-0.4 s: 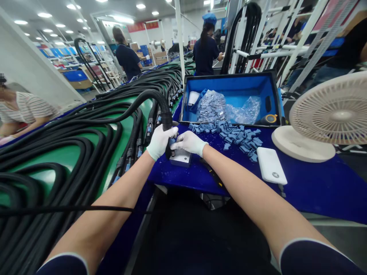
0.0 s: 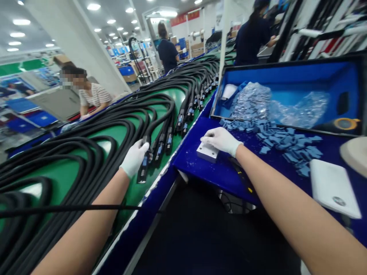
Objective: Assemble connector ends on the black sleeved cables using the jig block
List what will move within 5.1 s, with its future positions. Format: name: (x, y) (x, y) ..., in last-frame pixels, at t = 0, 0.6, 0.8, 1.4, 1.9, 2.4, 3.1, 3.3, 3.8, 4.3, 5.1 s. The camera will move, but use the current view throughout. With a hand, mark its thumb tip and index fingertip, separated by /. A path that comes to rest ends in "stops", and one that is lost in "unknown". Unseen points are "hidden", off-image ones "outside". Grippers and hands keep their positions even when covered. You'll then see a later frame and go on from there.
yellow and black cutting pliers: (243, 176) (243, 176) (243, 176) (243, 176) (239, 165) (224, 167) (222, 164) (222, 159) (257, 165) stops
black ribbed hose with connector: (147, 137) (152, 149) (152, 149) hidden hidden hidden hidden hidden hidden hidden hidden
black ribbed hose with connector: hidden hidden (116, 146) (159, 151) (163, 155) (166, 150) (174, 152) (176, 149) (180, 149) (173, 163) (183, 107)
small blue plastic clip: (145, 161) (140, 186) hidden hidden hidden hidden hidden hidden hidden hidden hidden
right hand: (203, 139)/(206, 142) (195, 151)/(192, 149) (167, 181)/(160, 167) (196, 188)/(203, 193) (243, 176)/(241, 175) (220, 176)/(208, 167) (222, 174)/(218, 168) (222, 169)/(218, 168) (233, 176)/(233, 159) (231, 183)/(234, 165) (263, 149)/(266, 147)

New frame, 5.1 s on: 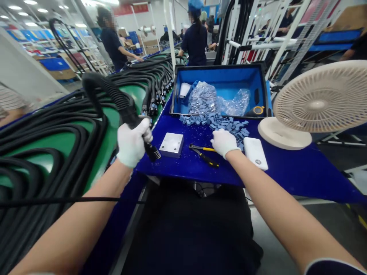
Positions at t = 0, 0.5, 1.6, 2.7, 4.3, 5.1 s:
yellow and black cutting pliers: (204, 154) (204, 154) (204, 154) (204, 154) (204, 154) (189, 156)
black ribbed hose with connector: (126, 111) (148, 105) (127, 102) (151, 106) hidden hidden
black ribbed hose with connector: hidden hidden hidden hidden (64, 156) (116, 156)
small blue plastic clip: hidden (199, 131) (175, 143) (159, 134) hidden hidden
left hand: (150, 121)/(148, 120) (163, 117)/(161, 117) (149, 109)/(148, 108) (163, 119)/(162, 116) (78, 164)/(74, 149) (160, 149)/(161, 145)
right hand: (212, 139)/(214, 136) (196, 134)/(199, 135) (168, 147)/(171, 149) (158, 139)/(167, 141) (122, 206)/(115, 186) (193, 163)/(186, 161)

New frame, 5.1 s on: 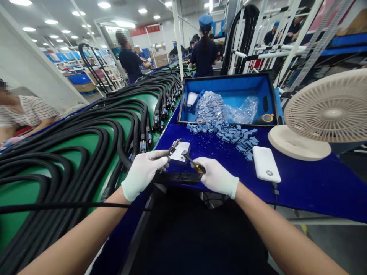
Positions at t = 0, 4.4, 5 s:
black ribbed hose with connector: (128, 163) (161, 116) (160, 115)
small blue plastic clip: hidden (195, 151) (168, 141)
left hand: (169, 158)/(170, 153) (173, 128)/(170, 128) (172, 128)/(171, 128)
right hand: (201, 172)/(194, 170) (195, 157)/(195, 157) (166, 148)/(173, 150)

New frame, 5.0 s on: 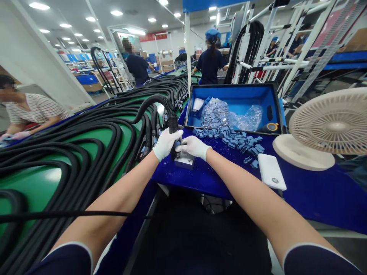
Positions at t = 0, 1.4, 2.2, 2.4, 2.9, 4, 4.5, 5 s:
yellow and black cutting pliers: hidden (218, 173) (211, 167) (198, 172) (196, 171) (197, 169) stops
black ribbed hose with connector: hidden (81, 153) (140, 170) (141, 166) (141, 165) (147, 159) (148, 160) (151, 160)
left hand: (183, 132)/(181, 131) (93, 147)/(96, 148) (177, 163)/(179, 159) (178, 160)/(180, 156) (184, 160)/(181, 155) (193, 153)/(193, 149) stops
right hand: (176, 150)/(181, 152) (134, 214)/(132, 201) (214, 174)/(214, 175) (205, 182)/(194, 180) (202, 182)/(184, 174) (200, 177)/(195, 177) (196, 175)/(197, 175) (202, 173)/(198, 173)

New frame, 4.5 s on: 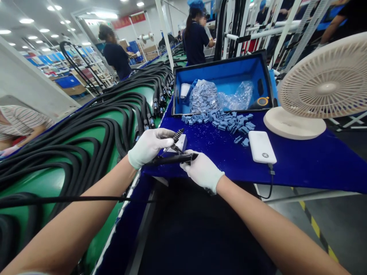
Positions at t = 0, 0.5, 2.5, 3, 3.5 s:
yellow and black cutting pliers: (185, 156) (185, 155) (207, 154) stops
black ribbed hose with connector: (126, 155) (130, 154) hidden (145, 110) (154, 109)
small blue plastic clip: hidden hidden hidden (211, 137) (166, 135)
right hand: (183, 163)/(184, 162) (191, 160)/(186, 160) (235, 143)/(231, 142) (207, 139)/(205, 134) (167, 139)/(172, 141)

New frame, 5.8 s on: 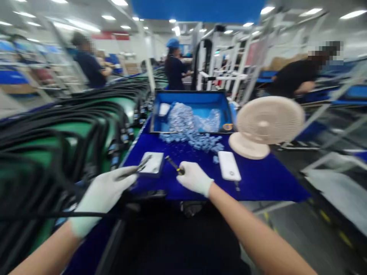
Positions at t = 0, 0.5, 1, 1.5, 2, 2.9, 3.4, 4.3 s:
yellow and black cutting pliers: (178, 168) (153, 189) (155, 191) (158, 190) (160, 183) (185, 178) stops
black ribbed hose with connector: (77, 192) (68, 195) (73, 194) (71, 189) (80, 186) (90, 189) (81, 206) (106, 131)
left hand: (142, 180)/(144, 175) (133, 175)/(137, 170) (134, 180)/(140, 176) (144, 166)/(154, 163) (147, 168)/(150, 162) (154, 185)/(162, 178) (157, 192)/(160, 159) (132, 142)/(131, 137)
right hand: (178, 178)/(177, 177) (157, 198)/(144, 193) (158, 199)/(147, 194) (157, 194)/(158, 190) (162, 190)/(161, 189) (160, 192)/(159, 178) (162, 199)/(157, 167) (208, 162)/(207, 159)

